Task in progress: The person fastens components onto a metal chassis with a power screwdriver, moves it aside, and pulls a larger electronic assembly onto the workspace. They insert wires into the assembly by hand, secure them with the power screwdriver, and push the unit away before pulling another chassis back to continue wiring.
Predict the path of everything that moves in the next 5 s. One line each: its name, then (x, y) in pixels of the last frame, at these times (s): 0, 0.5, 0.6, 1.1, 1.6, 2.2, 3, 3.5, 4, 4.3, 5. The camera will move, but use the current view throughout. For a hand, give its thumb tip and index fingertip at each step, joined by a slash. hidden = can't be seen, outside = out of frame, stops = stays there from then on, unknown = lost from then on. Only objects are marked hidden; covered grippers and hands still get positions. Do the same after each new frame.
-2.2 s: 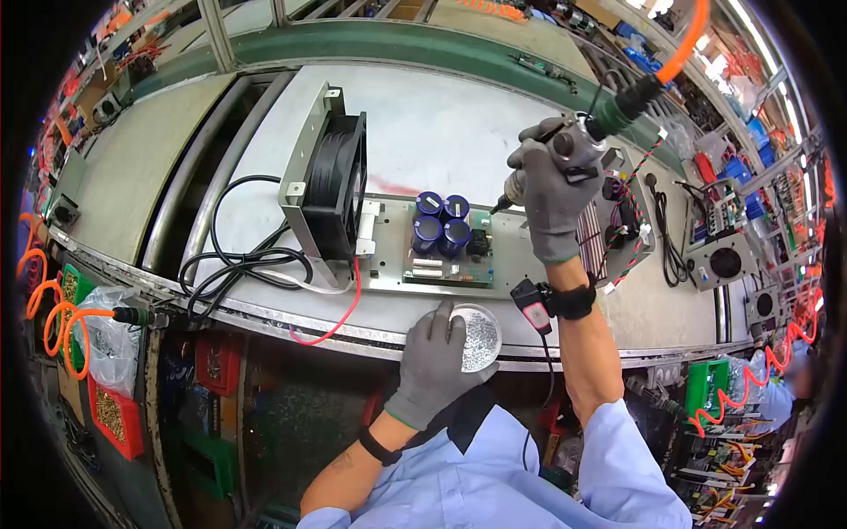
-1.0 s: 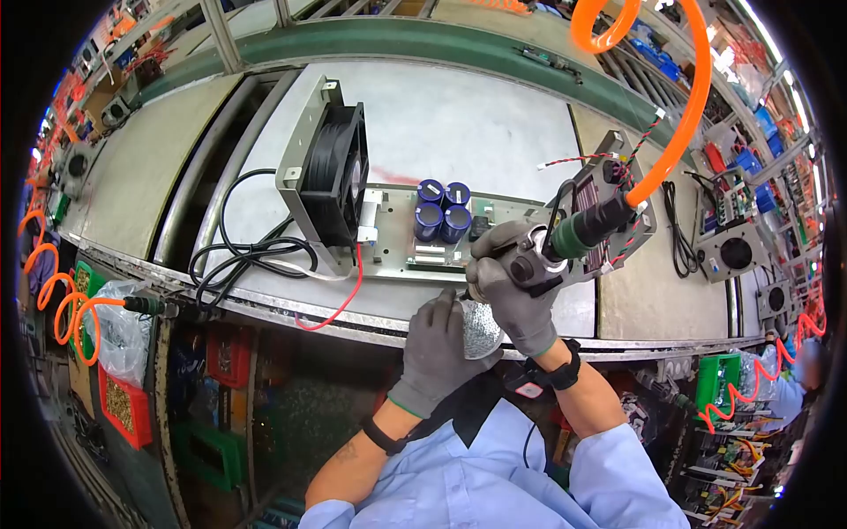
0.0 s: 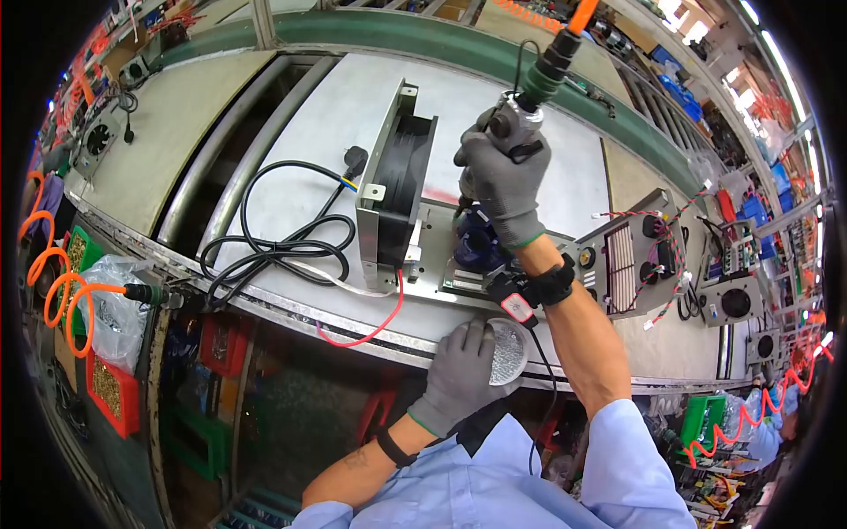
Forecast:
pneumatic power screwdriver: (510, 132) (591, 184) (626, 255) (638, 346) (570, 265) (593, 254) (496, 187) stops
round dish of screws: (496, 350) (500, 354) (502, 356) (510, 356) (510, 356) (510, 356) (506, 355) (496, 331) (493, 331) (505, 329) (510, 335)
metal chassis with fan and blue capacitors: (490, 258) (490, 258) (490, 258) (500, 261) (416, 186) (372, 157) stops
large assembly with green circuit boards: (732, 275) (732, 275) (732, 275) (732, 275) (732, 275) (732, 275) (732, 275) (732, 275) (734, 278) (732, 269) (660, 259)
white work pallet board: (437, 185) (437, 185) (437, 185) (486, 191) (419, 188) (424, 196) stops
beige work pallet board: (662, 284) (662, 284) (662, 284) (662, 284) (662, 284) (662, 284) (662, 284) (662, 284) (654, 281) (648, 275) (619, 279)
left hand: (513, 378)/(491, 328) (513, 380)/(496, 327) (515, 379)/(500, 327) (386, 300)/(356, 299) (313, 192)/(306, 183) (347, 258)/(322, 219) (503, 383)/(500, 324) (494, 360)/(483, 300) (490, 358)/(482, 302) (505, 353)/(491, 299) (513, 354)/(497, 310)
right hand: (470, 135)/(476, 129) (552, 192)/(567, 172) (593, 284)/(602, 267) (625, 358)/(634, 336) (572, 275)/(571, 264) (599, 238)/(594, 236) (618, 244)/(617, 229) (732, 309)/(738, 315) (718, 281)/(735, 317) (714, 291)/(736, 320) (683, 339)/(686, 325)

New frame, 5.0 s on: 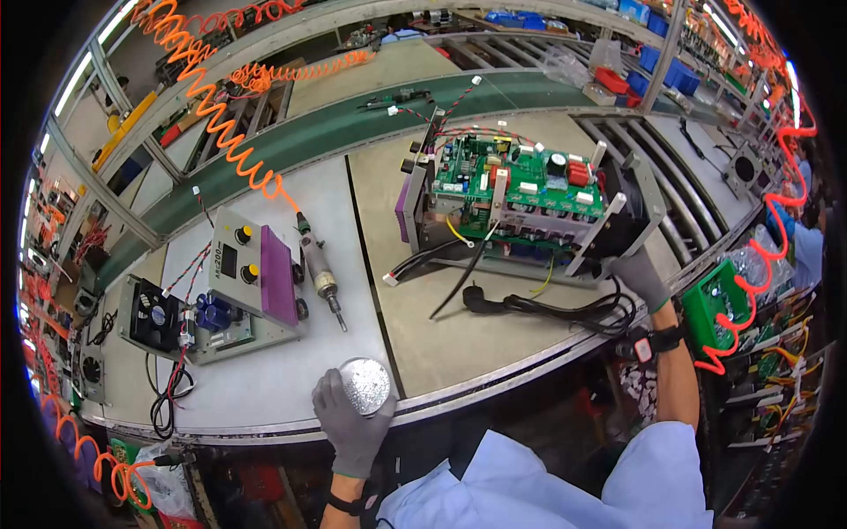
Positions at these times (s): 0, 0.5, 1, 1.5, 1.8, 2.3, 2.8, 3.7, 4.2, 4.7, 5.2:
round dish of screws: (361, 386) (427, 392) (472, 370) (463, 362) (464, 361) stops
bundled black power cord with plug: (569, 312) (579, 313) (598, 333) (618, 325) (603, 330) (580, 315) stops
left hand: (387, 396)/(338, 374) (441, 411)/(403, 363) (482, 390)/(461, 340) (474, 379)/(450, 332) (475, 382)/(452, 333) (481, 389)/(460, 335) (491, 385)/(464, 336) (491, 384)/(459, 335) stops
right hand: (605, 259)/(602, 241) (525, 318)/(534, 293) (543, 336)/(556, 345) (572, 298)/(592, 314) (538, 313)/(549, 303) (485, 347)/(486, 337) (483, 354)/(485, 351) (485, 356)/(483, 347) (478, 357)/(474, 344) (478, 354)/(476, 346) (563, 261)/(564, 259)

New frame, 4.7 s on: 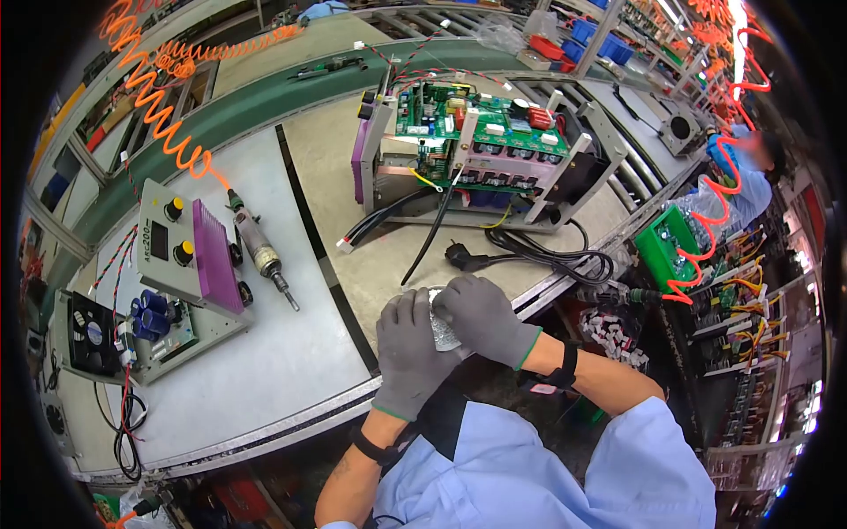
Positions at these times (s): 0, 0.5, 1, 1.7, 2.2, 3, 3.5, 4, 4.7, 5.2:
round dish of screws: (437, 320) (442, 318) (437, 318) (435, 325) (438, 322) (445, 318) (443, 317) (455, 313) (460, 312) (462, 312)
left hand: (463, 343)/(426, 291) (462, 344)/(424, 291) (459, 345)/(421, 291) (457, 348)/(421, 295) (459, 347)/(425, 296) (462, 342)/(430, 294) (460, 344)/(428, 294) (469, 339)/(442, 289) (472, 337)/(446, 291) (477, 337)/(449, 291)
right hand: (447, 313)/(444, 305) (519, 208)/(519, 206) (510, 213)/(509, 208) (509, 216)/(511, 207) (512, 216)/(510, 211) (488, 251)/(487, 238) (488, 229)/(490, 226) (507, 209)/(509, 200) (510, 200)/(509, 199) (514, 191)/(516, 192)

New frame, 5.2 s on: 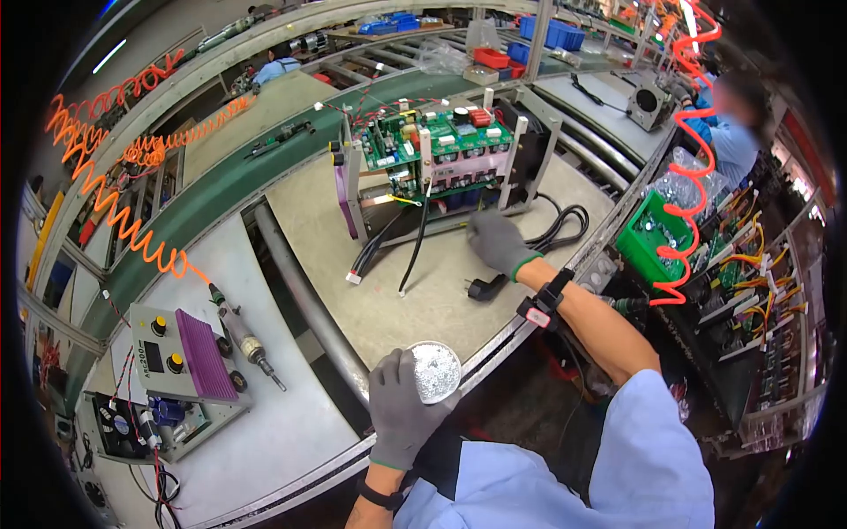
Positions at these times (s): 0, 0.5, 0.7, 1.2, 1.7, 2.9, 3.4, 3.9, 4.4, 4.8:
right hand: (472, 230)/(476, 230) (483, 202)/(486, 202) (484, 203)/(485, 201) (484, 214)/(483, 204) (491, 210)/(486, 204) (493, 215)/(488, 203) (454, 290)/(451, 283) (440, 365)/(434, 360) (440, 251)/(439, 248) (424, 218)/(429, 216)

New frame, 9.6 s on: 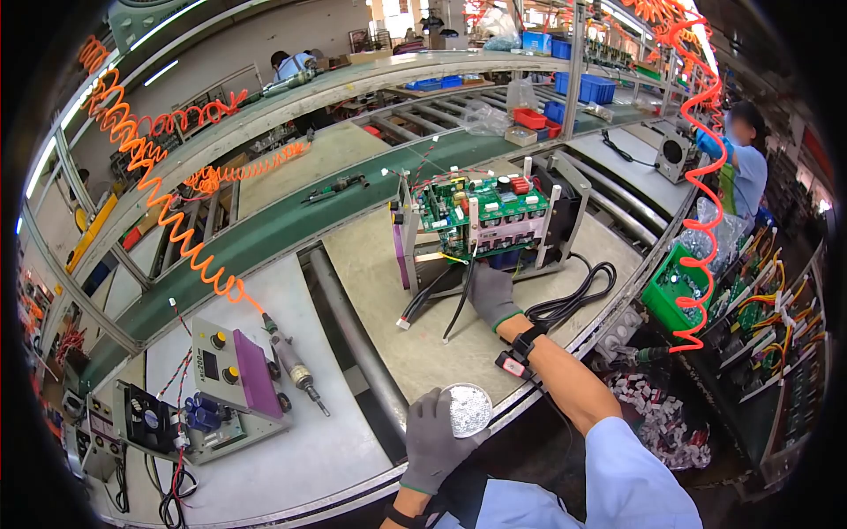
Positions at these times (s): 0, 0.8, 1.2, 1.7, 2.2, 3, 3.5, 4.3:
pneumatic power screwdriver: (290, 360) (290, 360) (290, 360) (290, 360) (290, 360) (290, 360) (290, 360) (281, 345)
right hand: (469, 275)/(472, 273) (470, 275)/(475, 273) (467, 276)/(472, 273) (463, 281)/(471, 279) (475, 277)/(474, 273) (475, 281)/(473, 274) (487, 290)/(483, 285) (293, 368)/(293, 353)

